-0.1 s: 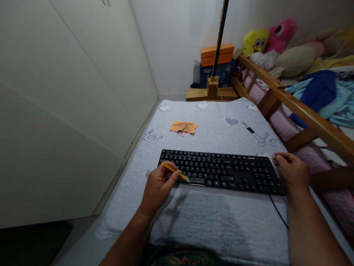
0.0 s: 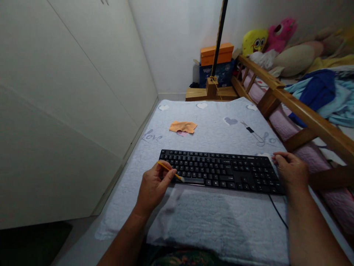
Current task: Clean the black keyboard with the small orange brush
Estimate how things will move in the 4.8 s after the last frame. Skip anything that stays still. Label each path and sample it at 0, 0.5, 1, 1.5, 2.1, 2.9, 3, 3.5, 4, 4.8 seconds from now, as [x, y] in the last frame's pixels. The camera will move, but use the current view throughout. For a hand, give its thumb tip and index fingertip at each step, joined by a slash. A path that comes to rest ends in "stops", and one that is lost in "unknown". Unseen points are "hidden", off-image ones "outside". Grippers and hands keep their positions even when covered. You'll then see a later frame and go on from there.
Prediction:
small orange brush: [171, 171] [181, 171] [166, 170] [183, 172] [211, 175] [221, 171] [220, 171] [219, 172] [217, 173] [217, 176]
left hand: [174, 170]/[171, 171] [184, 169]/[181, 171] [170, 167]/[166, 171] [183, 171]/[185, 171] [196, 185]/[197, 175] [183, 181]/[188, 178] [184, 181]/[188, 178] [185, 180]/[188, 179] [183, 180]/[186, 181] [181, 180]/[187, 177]
right hand: [276, 156]/[274, 155] [276, 156]/[273, 154] [275, 156]/[273, 155] [280, 151]/[278, 148] [208, 176]/[205, 180] [215, 171]/[211, 173] [215, 171]/[212, 174] [214, 172]/[211, 175] [212, 173]/[208, 176] [216, 178]/[211, 182]

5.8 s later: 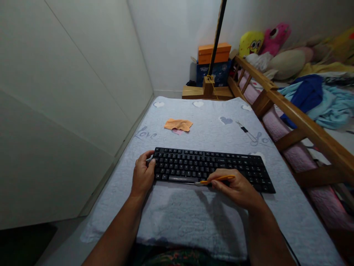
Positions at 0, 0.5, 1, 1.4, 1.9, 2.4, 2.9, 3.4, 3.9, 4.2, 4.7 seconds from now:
small orange brush: [215, 180] [235, 181] [218, 178] [234, 180] [261, 182] [251, 182] [249, 175] [257, 179] [254, 180] [245, 181] [256, 180]
right hand: [210, 181]/[207, 184] [229, 182]/[224, 185] [214, 179]/[209, 181] [230, 182]/[226, 183] [253, 182]/[248, 181] [246, 182]/[241, 183] [243, 172]/[237, 173] [249, 175]/[244, 176] [247, 175]/[242, 178] [238, 177]/[232, 179] [249, 176]/[244, 178]

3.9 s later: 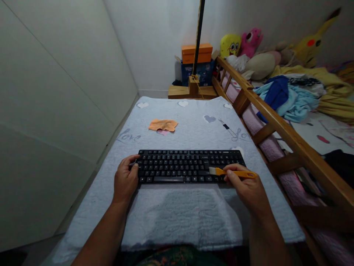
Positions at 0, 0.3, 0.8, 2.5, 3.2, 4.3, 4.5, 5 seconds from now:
small orange brush: [233, 173] [225, 175] [235, 173] [243, 178] [237, 177] [265, 177] [258, 177] [273, 177]
right hand: [227, 169]/[223, 172] [219, 172]/[215, 174] [229, 170]/[225, 172] [239, 173]/[235, 179] [232, 177]/[227, 176] [258, 176]/[254, 176] [251, 176]/[245, 177] [267, 176]/[262, 176]

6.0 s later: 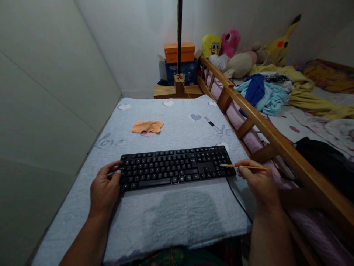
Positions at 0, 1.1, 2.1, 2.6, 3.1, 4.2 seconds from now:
small orange brush: [244, 166] [240, 171] [241, 156] [252, 166] [241, 157] [251, 154]
right hand: [240, 166]/[235, 166] [236, 171]/[232, 172] [237, 154]/[233, 157] [246, 162]/[242, 167] [238, 155]/[233, 159] [246, 152]/[242, 156]

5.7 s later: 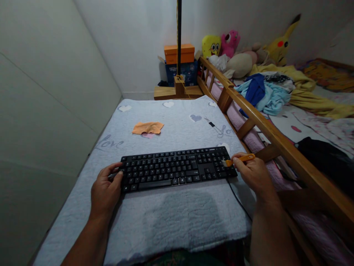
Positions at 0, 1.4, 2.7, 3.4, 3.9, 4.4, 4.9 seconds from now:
small orange brush: [238, 160] [239, 160] [227, 158] [218, 151] [217, 149] [217, 158] [213, 155]
right hand: [235, 157]/[231, 163] [233, 157]/[230, 163] [224, 154]/[221, 159] [215, 148]/[212, 154] [214, 147]/[211, 151] [214, 154]/[213, 161] [210, 152]/[208, 158]

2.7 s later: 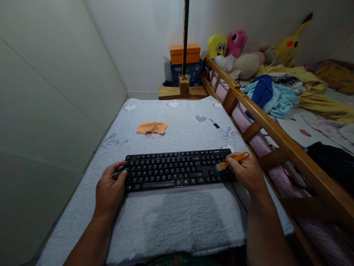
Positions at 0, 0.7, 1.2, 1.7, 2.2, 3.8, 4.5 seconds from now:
small orange brush: [232, 161] [223, 153] [223, 152] [222, 161] [218, 158] [215, 160] [210, 157]
right hand: [229, 157]/[225, 162] [220, 151]/[217, 156] [219, 150]/[216, 153] [219, 157]/[218, 164] [215, 154]/[213, 161] [212, 156]/[209, 162] [207, 154]/[202, 158]

